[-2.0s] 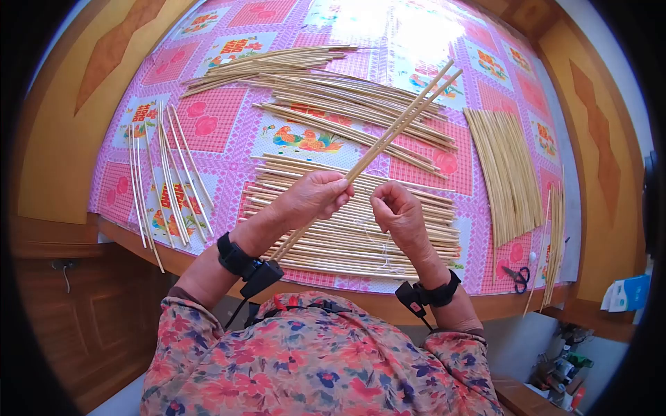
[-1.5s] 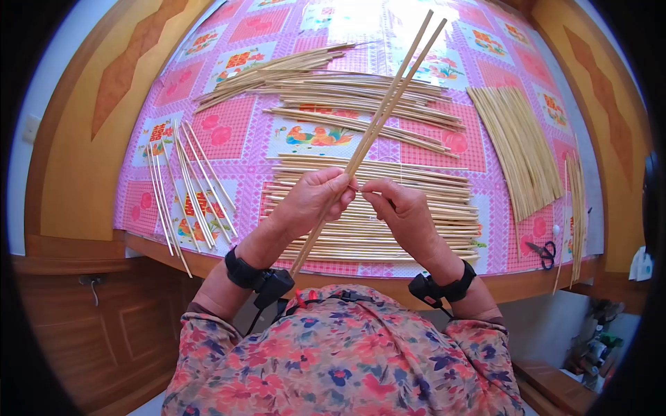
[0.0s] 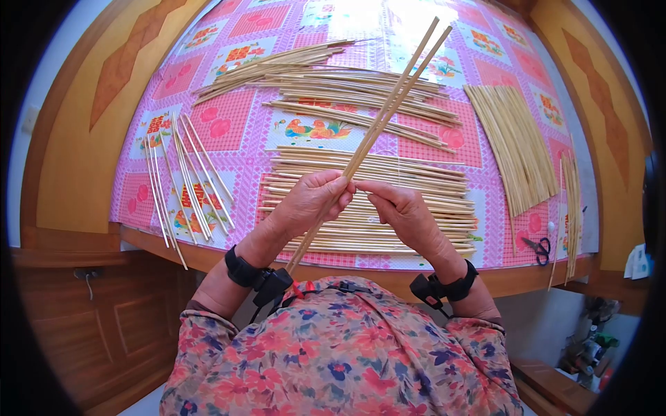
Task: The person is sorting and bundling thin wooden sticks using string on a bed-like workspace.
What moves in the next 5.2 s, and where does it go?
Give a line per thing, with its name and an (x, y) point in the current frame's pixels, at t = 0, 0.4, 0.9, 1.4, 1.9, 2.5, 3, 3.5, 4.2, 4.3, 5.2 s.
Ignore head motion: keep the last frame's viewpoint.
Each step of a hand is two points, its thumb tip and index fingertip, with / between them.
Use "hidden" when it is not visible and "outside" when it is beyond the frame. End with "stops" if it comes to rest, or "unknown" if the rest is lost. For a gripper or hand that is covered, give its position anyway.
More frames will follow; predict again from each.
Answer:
pair of long thin wooden sticks: (354, 166) (354, 170) (356, 174) (358, 182) (355, 182) (351, 179) (360, 176) (366, 181) (365, 175) (364, 173) (353, 168)
white string with needle: (383, 216) (384, 219) (379, 219) (375, 222) (371, 224) (372, 224) (384, 222) (385, 226) (375, 215) (375, 216) (371, 224)
left hand: (343, 174)/(353, 187) (344, 177)/(354, 191) (348, 183)/(354, 196) (352, 188)/(359, 202) (350, 188)/(354, 205) (350, 184)/(352, 201) (356, 184)/(355, 198) (358, 189)/(357, 195) (361, 181)/(362, 183) (360, 181)/(360, 183) (361, 168)/(358, 165)
right hand: (372, 197)/(360, 181) (372, 199)/(359, 184) (370, 203)/(359, 188) (371, 203)/(365, 193) (367, 198)/(364, 192) (362, 188)/(363, 184) (370, 186)/(369, 184) (367, 187)/(364, 187) (361, 166)/(358, 164) (361, 165)/(358, 161) (364, 153)/(369, 156)

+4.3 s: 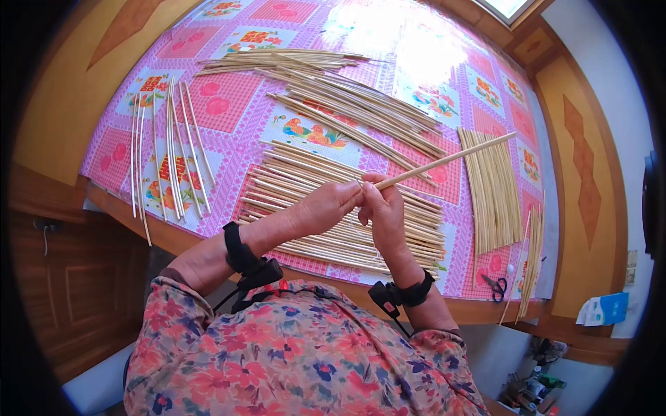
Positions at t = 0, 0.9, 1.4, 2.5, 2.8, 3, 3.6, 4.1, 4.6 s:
pair of long thin wooden sticks: (369, 189) (360, 180) (342, 180) (348, 162) (348, 161) (350, 161) (350, 160) (352, 166) (350, 166)
white string with needle: (370, 231) (369, 237) (380, 211) (384, 176) (411, 131) (392, 135) (405, 134) stops
left hand: (366, 195)/(363, 197) (369, 184)/(364, 180) (356, 184)/(349, 181) (362, 159)/(358, 159) stops
right hand: (369, 180)/(365, 177) (378, 171)/(382, 174) (485, 105)/(478, 104) (399, 131)/(400, 131) (458, 102)/(458, 100) (401, 130)/(398, 127) (374, 159)/(375, 159) (421, 111)/(420, 113) (412, 107)/(412, 110)

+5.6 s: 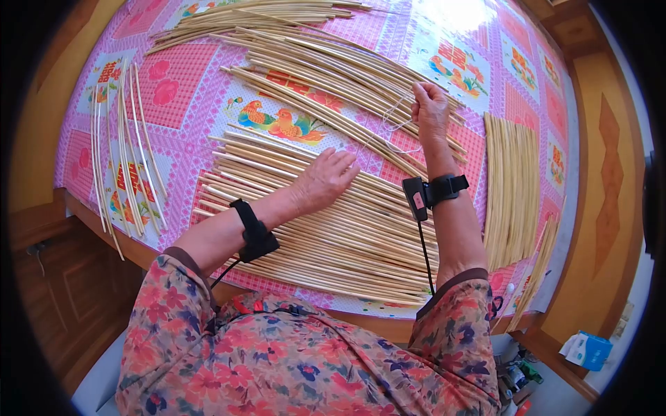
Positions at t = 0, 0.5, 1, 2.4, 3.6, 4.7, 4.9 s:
pair of long thin wooden sticks: (327, 162) (347, 168) stops
white string with needle: (395, 123) (392, 120) (422, 129) (352, 281) (373, 305) (380, 325) (382, 332)
left hand: (347, 183)/(356, 164) (351, 200)/(358, 167) (346, 201)/(355, 169) (346, 195)/(354, 165) (322, 223)/(314, 219) (318, 248)/(318, 243) (320, 248)/(319, 243)
right hand: (415, 80)/(415, 84) (408, 71)/(405, 74) (402, 104)/(398, 104) (363, 299)/(363, 288) (428, 278)/(423, 263) (451, 279)/(446, 255) (453, 282)/(443, 268)

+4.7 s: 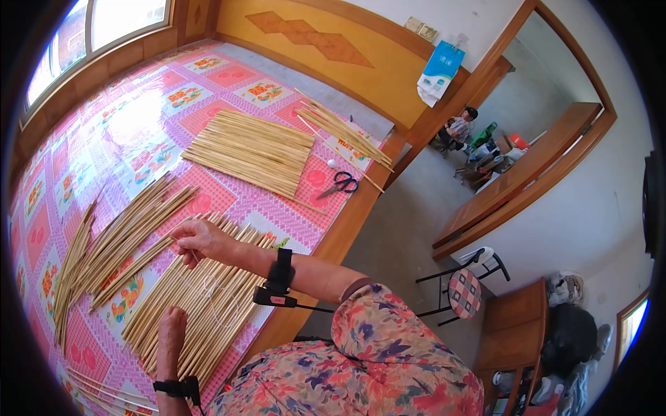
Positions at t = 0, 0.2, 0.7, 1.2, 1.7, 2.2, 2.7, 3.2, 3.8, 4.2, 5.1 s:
white string with needle: (213, 294) (214, 294) (214, 292) (211, 293) (214, 292) (196, 293) (206, 291) (207, 288) (208, 289) (212, 290) (216, 292)
left hand: (184, 314)/(182, 313) (185, 313)/(183, 313) (183, 309)/(181, 310) (181, 311)/(179, 310) (181, 306)/(180, 307) (174, 309)/(171, 311) (171, 308)/(168, 309) (167, 303)/(166, 304) stops
right hand: (178, 238)/(173, 237) (176, 238)/(173, 241) (176, 226)/(176, 231) (169, 225)/(171, 228) (177, 218)/(178, 222) (188, 195)/(187, 195) (188, 210)/(188, 207) (179, 235)/(180, 234) (179, 239)/(179, 237) (186, 238)/(186, 239) (184, 238)/(185, 236)

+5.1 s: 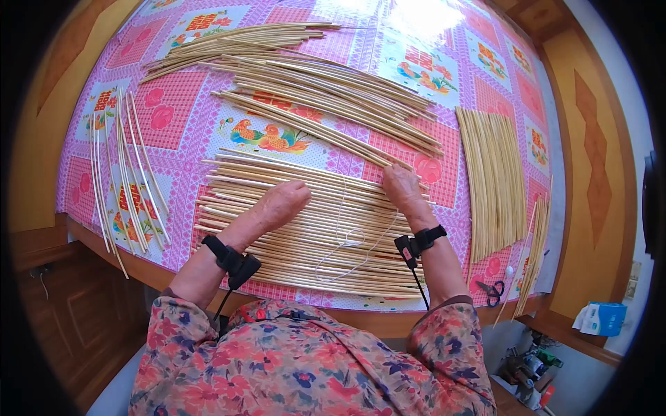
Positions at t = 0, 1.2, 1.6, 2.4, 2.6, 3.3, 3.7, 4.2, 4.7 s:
white string with needle: (349, 241) (352, 241) (340, 232) (338, 224) (341, 231) (350, 242) (340, 231) stops
left hand: (305, 200)/(303, 197) (328, 246)/(333, 238) (303, 214)/(305, 210) (304, 210)/(305, 208) (309, 214)/(312, 210) (319, 233)/(323, 229) (284, 238)/(285, 232) (277, 245)/(279, 237) (296, 234)/(296, 227)
right hand: (387, 173)/(389, 174) (424, 192)/(422, 194) (385, 182)/(382, 178) (383, 175)/(382, 173) (390, 181)/(390, 177) (433, 217)/(430, 213) (426, 174)/(420, 167) (373, 157)/(370, 147) (379, 148)/(377, 139)

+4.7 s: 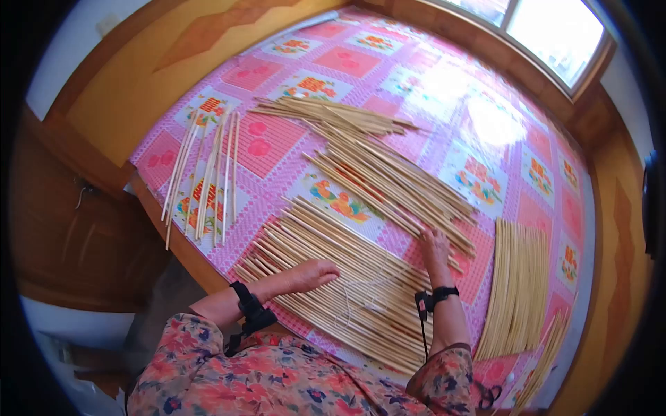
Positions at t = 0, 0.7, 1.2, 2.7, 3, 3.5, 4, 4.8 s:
white string with needle: (364, 296) (369, 291) (364, 295) (371, 282) (370, 287) (372, 290) (364, 294) (365, 292)
single thin wooden stick: hidden (378, 213) (383, 219) (374, 218) (367, 224) (364, 224) (354, 221) (354, 222)
left hand: (335, 278)/(337, 274) (345, 273)/(347, 269) (350, 239)/(358, 227) (367, 209)/(372, 213) (359, 211)/(365, 214) (355, 214)/(360, 215) stops
right hand: (422, 238)/(423, 230) (424, 238)/(422, 235) (418, 233)/(417, 228) (408, 239)/(409, 236) (421, 222)/(421, 217) (428, 220)/(427, 214) (430, 215)/(431, 215) (424, 214)/(423, 213)

